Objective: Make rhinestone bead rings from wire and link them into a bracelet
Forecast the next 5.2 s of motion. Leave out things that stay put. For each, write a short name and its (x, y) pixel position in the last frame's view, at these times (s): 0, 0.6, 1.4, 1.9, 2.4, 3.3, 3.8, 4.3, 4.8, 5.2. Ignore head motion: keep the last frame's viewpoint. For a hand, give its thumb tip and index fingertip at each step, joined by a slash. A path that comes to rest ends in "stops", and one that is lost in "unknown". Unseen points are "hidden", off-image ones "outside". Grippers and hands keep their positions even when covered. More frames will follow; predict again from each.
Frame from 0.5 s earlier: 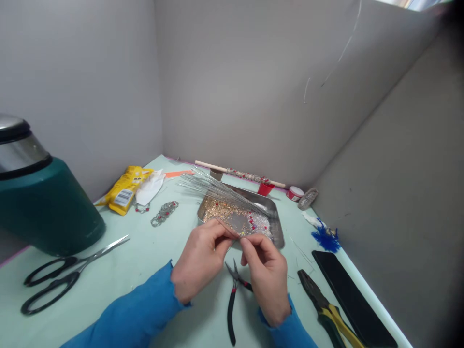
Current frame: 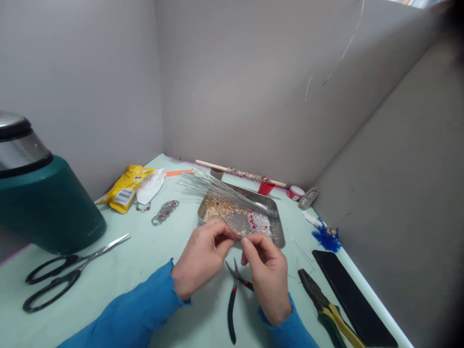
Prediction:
thin wire with beads: (239, 239) (237, 240) (234, 251) (234, 250) (224, 242) (218, 235) (224, 239) (222, 238) (236, 259) (238, 263)
small black and red needle-nose pliers: (237, 282) (237, 282) (237, 282) (237, 282) (237, 282) (231, 250) (238, 250) (240, 248) (252, 247) (257, 246)
left hand: (232, 239)/(237, 241) (234, 242)/(237, 239) (241, 238)/(232, 247) (239, 239)/(228, 250) (228, 227)/(220, 233) (218, 216)/(213, 221) (226, 223)/(224, 228) (224, 220)/(222, 224) (244, 244)/(237, 248) (243, 251)/(241, 252)
right hand: (246, 239)/(244, 247) (244, 239)/(242, 247) (240, 240)/(244, 251) (241, 240)/(244, 252) (237, 270)/(242, 266) (234, 252)/(224, 248) (240, 249)/(231, 246) (250, 251)/(233, 244) (241, 248)/(243, 247) (245, 249)/(248, 248)

